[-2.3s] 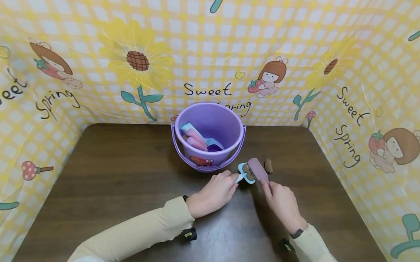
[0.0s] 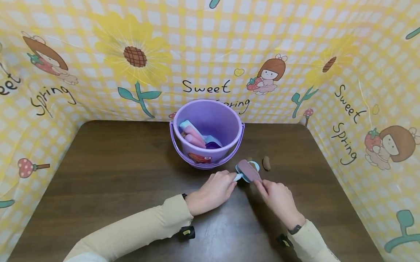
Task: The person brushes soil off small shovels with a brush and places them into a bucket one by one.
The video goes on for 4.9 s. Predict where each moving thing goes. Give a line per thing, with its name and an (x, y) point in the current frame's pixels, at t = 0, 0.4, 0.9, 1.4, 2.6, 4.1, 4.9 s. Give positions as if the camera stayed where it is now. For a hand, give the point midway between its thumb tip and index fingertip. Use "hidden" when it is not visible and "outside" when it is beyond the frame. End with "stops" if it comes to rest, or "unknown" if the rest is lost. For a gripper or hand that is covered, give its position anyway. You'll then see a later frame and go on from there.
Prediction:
pink brush: (251, 173) (258, 169) (258, 167) (258, 167) (267, 165) (254, 172) (263, 167)
right hand: (252, 188) (257, 185) (258, 184) (258, 183) (267, 180) (255, 187) (262, 184)

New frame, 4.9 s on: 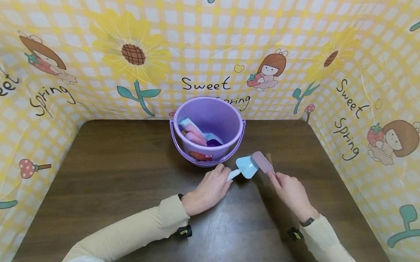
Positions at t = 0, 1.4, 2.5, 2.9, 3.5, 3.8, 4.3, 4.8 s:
light blue toy shovel: (242, 170) (243, 173) (246, 169) (248, 171) (250, 175) (249, 177) (220, 143) (203, 126)
pink brush: (264, 164) (256, 167) (266, 162) (266, 161) (273, 163) (279, 163) (274, 166) (272, 167)
left hand: (224, 178) (224, 179) (227, 178) (228, 179) (228, 181) (225, 181) (195, 148) (183, 126)
right hand: (263, 181) (257, 183) (261, 179) (265, 177) (270, 175) (277, 176) (272, 177) (270, 179)

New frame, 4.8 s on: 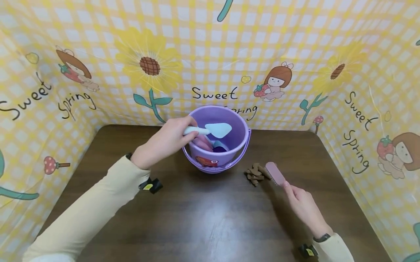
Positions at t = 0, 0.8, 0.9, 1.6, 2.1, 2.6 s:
light blue toy shovel: (209, 131) (217, 141) (217, 142) (211, 148) stops
pink brush: (277, 175) (276, 175) (275, 176) (273, 184) (275, 200) (274, 200)
left hand: (191, 130) (211, 137) (211, 138) (208, 129) (180, 136) (167, 153)
right hand: (276, 187) (276, 190) (275, 190) (271, 197) (273, 213) (272, 215)

